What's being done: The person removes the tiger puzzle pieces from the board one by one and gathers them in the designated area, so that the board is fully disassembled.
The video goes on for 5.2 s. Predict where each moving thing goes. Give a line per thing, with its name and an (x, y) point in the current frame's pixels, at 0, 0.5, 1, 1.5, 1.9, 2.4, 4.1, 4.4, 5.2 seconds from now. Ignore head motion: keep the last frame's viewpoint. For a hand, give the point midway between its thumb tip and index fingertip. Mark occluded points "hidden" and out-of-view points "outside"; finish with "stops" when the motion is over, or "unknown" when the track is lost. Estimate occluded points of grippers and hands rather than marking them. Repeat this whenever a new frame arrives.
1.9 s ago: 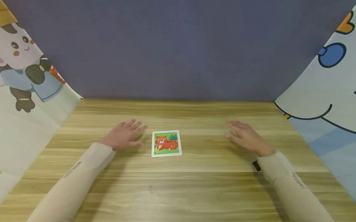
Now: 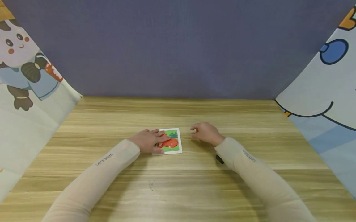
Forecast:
right hand: (192, 134) (184, 133) (179, 134) (177, 135) (176, 134) (177, 133) (177, 137) stops

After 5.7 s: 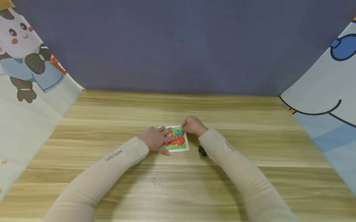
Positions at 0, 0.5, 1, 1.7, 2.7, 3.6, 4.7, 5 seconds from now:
green puzzle piece with teal leaves: (180, 131) (182, 130) (179, 132) (177, 132) (187, 132) (211, 129) (228, 127) (232, 128)
right hand: (183, 129) (183, 129) (183, 129) (179, 133) (189, 129) (213, 127) (231, 124) (234, 125)

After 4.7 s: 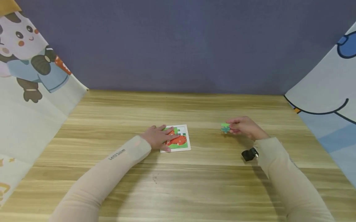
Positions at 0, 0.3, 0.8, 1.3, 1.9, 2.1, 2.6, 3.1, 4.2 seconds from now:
green puzzle piece with teal leaves: (226, 128) (229, 128) (228, 137) (227, 139) (226, 131) stops
right hand: (231, 124) (234, 125) (235, 133) (234, 135) (227, 132) (219, 129) (204, 130) (193, 134) (188, 133)

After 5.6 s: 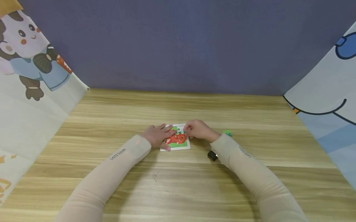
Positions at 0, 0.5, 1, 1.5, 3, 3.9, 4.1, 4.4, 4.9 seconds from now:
orange tiger-back puzzle piece: (182, 136) (186, 136) (197, 136) (208, 136) (230, 143) (235, 146) (235, 146) (236, 142) (234, 142)
right hand: (187, 134) (191, 133) (202, 134) (212, 134) (236, 140) (240, 144) (240, 144) (240, 141) (240, 141)

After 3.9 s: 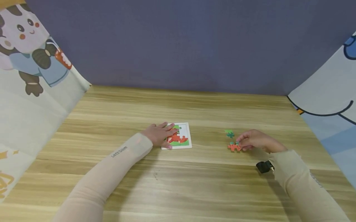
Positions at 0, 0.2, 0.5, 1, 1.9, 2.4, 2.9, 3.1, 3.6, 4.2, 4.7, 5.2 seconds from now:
orange tiger-back puzzle piece: (234, 147) (234, 147) (236, 142) (234, 142) (228, 135) stops
right hand: (240, 145) (240, 145) (240, 142) (240, 141) (214, 130) (195, 129) (186, 133) (184, 133) (184, 136) (184, 137) (184, 135) (186, 133)

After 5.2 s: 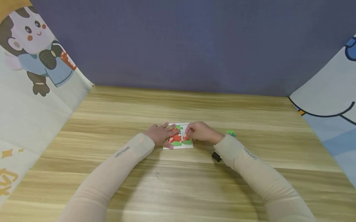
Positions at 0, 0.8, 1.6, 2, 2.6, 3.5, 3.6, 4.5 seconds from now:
orange and green corner puzzle piece: (187, 141) (208, 138) (228, 144) (234, 149) (237, 155) (237, 155) (237, 155) hidden
right hand: (189, 137) (209, 134) (230, 140) (235, 145) (238, 151) (222, 134) (222, 133) (194, 126)

